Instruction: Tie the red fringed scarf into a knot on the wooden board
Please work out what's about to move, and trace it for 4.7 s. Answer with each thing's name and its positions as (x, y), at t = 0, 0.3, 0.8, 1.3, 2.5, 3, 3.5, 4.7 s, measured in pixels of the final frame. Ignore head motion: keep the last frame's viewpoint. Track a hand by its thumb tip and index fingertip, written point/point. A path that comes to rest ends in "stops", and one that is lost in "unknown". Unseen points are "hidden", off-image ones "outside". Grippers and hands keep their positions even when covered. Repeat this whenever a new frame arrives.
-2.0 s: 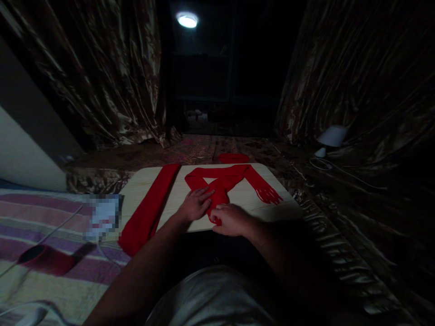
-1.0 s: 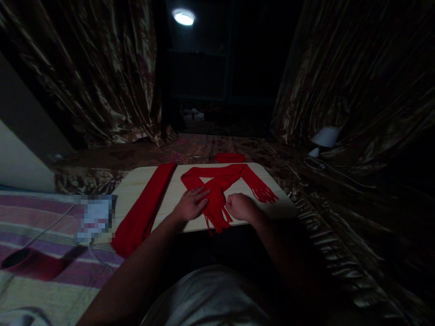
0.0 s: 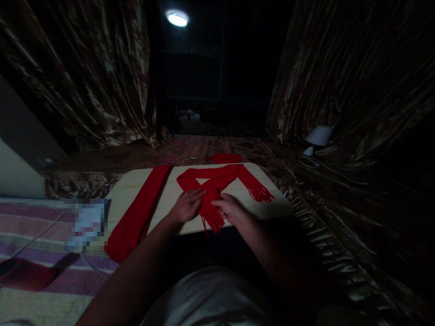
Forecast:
right hand: (211, 202)/(214, 199) (210, 204)/(213, 199) (213, 206)/(217, 205) (223, 209)/(228, 213) (214, 208)/(211, 206) (210, 208)/(208, 206) (205, 214)/(202, 212) (221, 206)/(221, 206)

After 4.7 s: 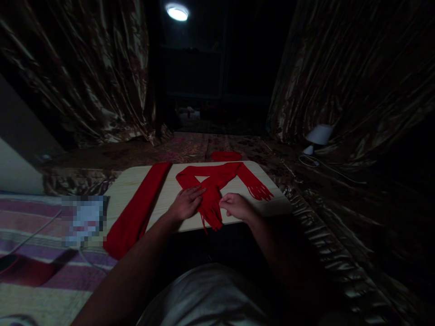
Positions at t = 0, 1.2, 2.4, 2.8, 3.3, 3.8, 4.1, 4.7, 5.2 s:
right hand: (220, 204)/(220, 204) (210, 213)/(208, 216) (213, 197)/(209, 195) (219, 195)/(218, 198) (224, 195)/(218, 195) (212, 195)/(211, 197) (214, 195)/(213, 195) (250, 172)/(250, 170) (223, 179)/(225, 169)

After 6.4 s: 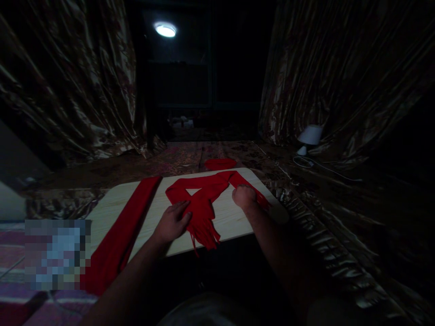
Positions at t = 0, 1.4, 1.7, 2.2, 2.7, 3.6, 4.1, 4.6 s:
right hand: (236, 190)/(239, 192) (236, 190)/(239, 189) (236, 190)/(239, 189) (236, 189)/(238, 188) (187, 211)/(184, 203) (197, 216)/(206, 216) (225, 185)/(231, 194) (239, 177)/(238, 179)

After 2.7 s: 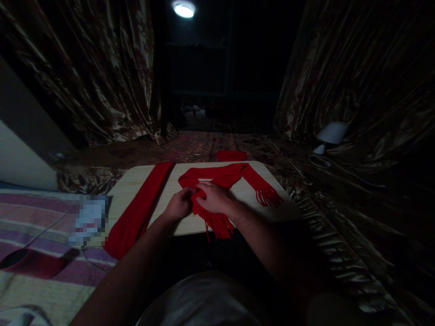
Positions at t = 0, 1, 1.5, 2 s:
left hand: (189, 203)/(197, 193) (193, 198)/(194, 197) (181, 190)/(180, 188) (179, 189)/(179, 189)
right hand: (199, 197)/(197, 189) (209, 202)/(217, 203) (238, 175)/(243, 185) (253, 170)/(251, 172)

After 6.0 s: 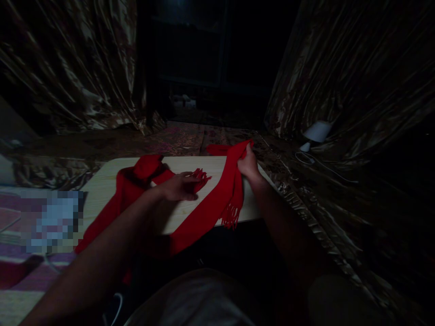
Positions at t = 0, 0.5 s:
red fringed scarf: (130, 184) (144, 199)
left hand: (194, 198)/(199, 182) (158, 163)/(153, 155)

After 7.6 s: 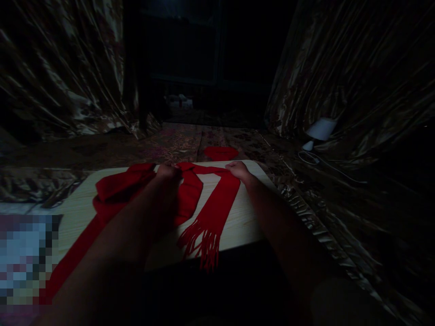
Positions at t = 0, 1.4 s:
right hand: (225, 169)/(225, 168) (177, 208)/(178, 204)

